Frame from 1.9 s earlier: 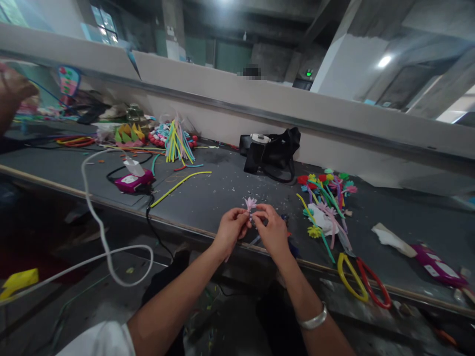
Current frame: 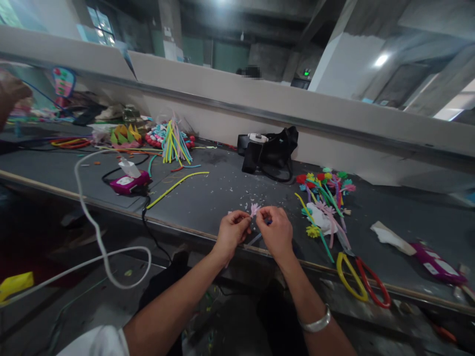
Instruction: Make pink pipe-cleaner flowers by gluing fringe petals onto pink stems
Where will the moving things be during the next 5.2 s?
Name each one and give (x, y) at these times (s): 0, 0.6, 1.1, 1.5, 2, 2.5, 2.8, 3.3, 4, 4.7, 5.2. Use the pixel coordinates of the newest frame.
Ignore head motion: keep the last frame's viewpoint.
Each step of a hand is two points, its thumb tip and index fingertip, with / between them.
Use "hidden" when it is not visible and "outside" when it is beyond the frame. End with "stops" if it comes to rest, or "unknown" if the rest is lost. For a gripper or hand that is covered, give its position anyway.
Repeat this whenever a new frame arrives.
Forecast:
pink pipe-cleaner flower with stem: (252, 214) (249, 211) (241, 207) (240, 208) (233, 205) (233, 206) (234, 207) stops
blue hot glue gun: (270, 226) (270, 226) (270, 226) (270, 226) (271, 232) (283, 222) (293, 220) (262, 228) stops
left hand: (254, 218)/(252, 220) (251, 214)/(248, 219) (245, 211)/(245, 215) (243, 210)/(242, 216) (235, 208)/(235, 213) (236, 209)/(235, 215) stops
right hand: (261, 213)/(259, 216) (264, 210)/(264, 209) (277, 227)/(276, 221) (266, 223)/(263, 222) (276, 237)/(284, 231) (285, 228)/(293, 222) (285, 218)/(283, 217) (257, 231)/(256, 226) stops

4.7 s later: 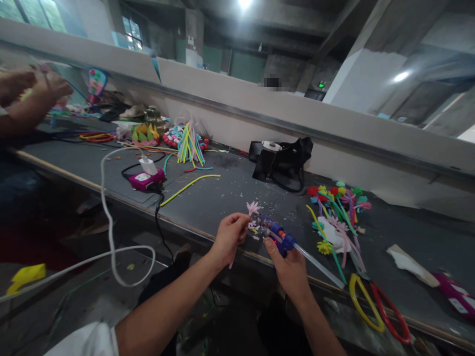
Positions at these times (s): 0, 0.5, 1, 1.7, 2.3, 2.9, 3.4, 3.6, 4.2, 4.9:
pink pipe-cleaner flower with stem: (251, 214) (250, 214) (243, 209) (242, 209) (240, 208) (243, 210) (255, 213) (258, 215) (260, 216) (253, 217)
blue hot glue gun: (280, 237) (280, 237) (283, 238) (281, 240) (298, 251) stops
small pink fringe petal: hidden hidden hidden hidden hidden (258, 215) (256, 223) (260, 225) (266, 225) (261, 225)
left hand: (253, 217)/(250, 222) (251, 217)/(251, 222) (244, 212)/(244, 218) (244, 213)/(244, 218) (243, 212)/(241, 216) (246, 213)/(244, 218) (259, 217)/(259, 219) (261, 220)/(261, 222) (264, 220)/(261, 225) (265, 225)/(261, 230)
right hand: (268, 240)/(268, 235) (268, 240)/(269, 236) (278, 243)/(288, 243) (273, 236)/(273, 234) (259, 220)/(257, 221) (263, 218)/(260, 219) (259, 224)/(256, 228) (259, 227)/(258, 234) (266, 225)/(263, 225) (267, 228)/(261, 225)

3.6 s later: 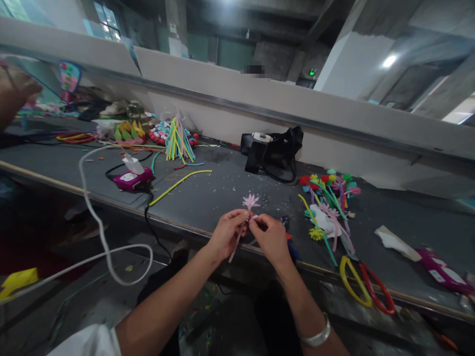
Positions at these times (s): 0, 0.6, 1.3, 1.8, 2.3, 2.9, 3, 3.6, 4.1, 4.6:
pink pipe-cleaner flower with stem: (249, 208) (250, 209) (244, 210) (241, 208) (246, 210) (256, 215) (257, 215) stops
small pink fringe petal: (251, 218) (257, 217) (252, 217) (259, 223) (258, 224) (262, 221) (261, 220) (263, 219) hidden hidden
left hand: (252, 213)/(252, 214) (254, 213)/(252, 218) (256, 217)/(252, 223) (253, 215)/(250, 221) (258, 221)/(255, 224) (258, 219)/(258, 231) (259, 220)/(256, 233) (260, 222)/(261, 232) stops
right hand: (251, 220)/(250, 227) (257, 217)/(255, 217) (258, 220)/(252, 217) (262, 222)/(262, 228) (262, 224)/(260, 226) (268, 222)/(266, 227) stops

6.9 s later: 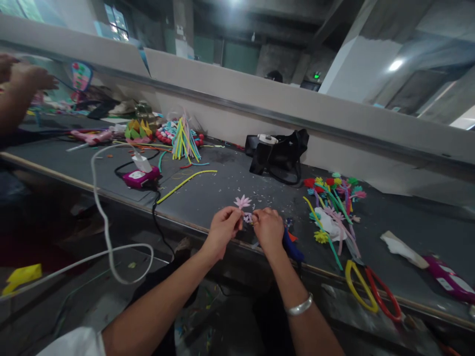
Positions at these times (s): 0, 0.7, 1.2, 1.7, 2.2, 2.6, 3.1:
pink pipe-cleaner flower with stem: (240, 208) (251, 211) (255, 212) (259, 215) stops
small pink fringe petal: (253, 216) (262, 217) (266, 218) (266, 214) stops
left hand: (245, 210)/(245, 217) (254, 214)/(252, 222) (258, 215)/(258, 221) (262, 218)/(262, 226) stops
right hand: (256, 216)/(254, 216) (266, 217)/(266, 217) (273, 217)/(270, 218) stops

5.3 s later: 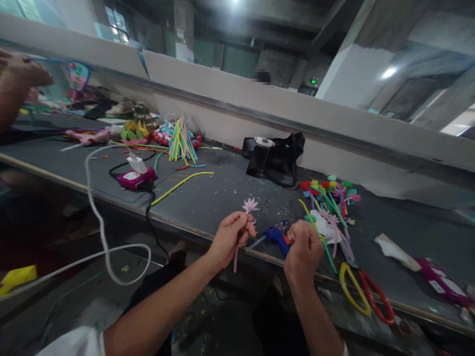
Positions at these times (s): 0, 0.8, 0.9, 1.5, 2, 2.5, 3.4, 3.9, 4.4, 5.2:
pink pipe-cleaner flower with stem: (248, 212) (248, 212) (247, 211) (254, 214) (260, 219) (260, 219) (252, 216) (258, 220) stops
left hand: (250, 214)/(253, 220) (249, 215)/(249, 219) (250, 214)/(250, 219) (257, 219)/(256, 222) (259, 225)/(259, 226) (260, 229)/(261, 229) (253, 219)/(252, 224) (258, 224)/(257, 227) stops
right hand: (302, 224)/(295, 239) (301, 222)/(295, 224) (311, 221)/(305, 223) (274, 226)/(275, 218) (269, 226)/(268, 222) (269, 224)/(268, 222) (280, 221)/(273, 226) (266, 225)/(267, 216) (266, 226)/(265, 222) (271, 223)/(269, 221)

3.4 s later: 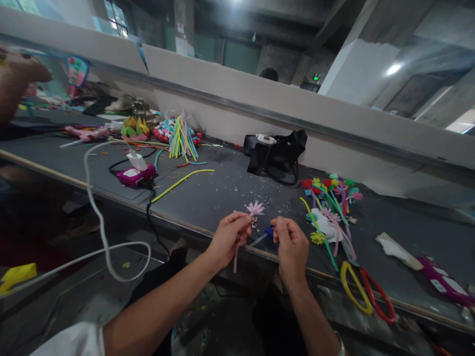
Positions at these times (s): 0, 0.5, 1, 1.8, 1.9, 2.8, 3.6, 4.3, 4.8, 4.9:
pink pipe-cleaner flower with stem: (253, 214) (259, 218) (258, 218) (260, 219) (261, 221) (254, 214) (240, 209) (245, 211) (252, 213) (252, 214)
left hand: (254, 217)/(253, 221) (259, 222)/(258, 225) (259, 224)/(259, 226) (260, 223)/(259, 229) (260, 224)/(258, 229) (255, 218)/(252, 221) (244, 212)/(241, 215) (249, 213)/(247, 217) (255, 216)/(253, 222) (254, 214)/(252, 221)
right hand: (281, 219)/(274, 224) (267, 223)/(268, 214) (267, 223)/(266, 220) (273, 221)/(270, 219) (280, 221)/(277, 217) (265, 221)/(262, 219) (260, 219)/(256, 219) (258, 222)/(255, 223) (257, 225)/(253, 227) (256, 225)/(254, 226)

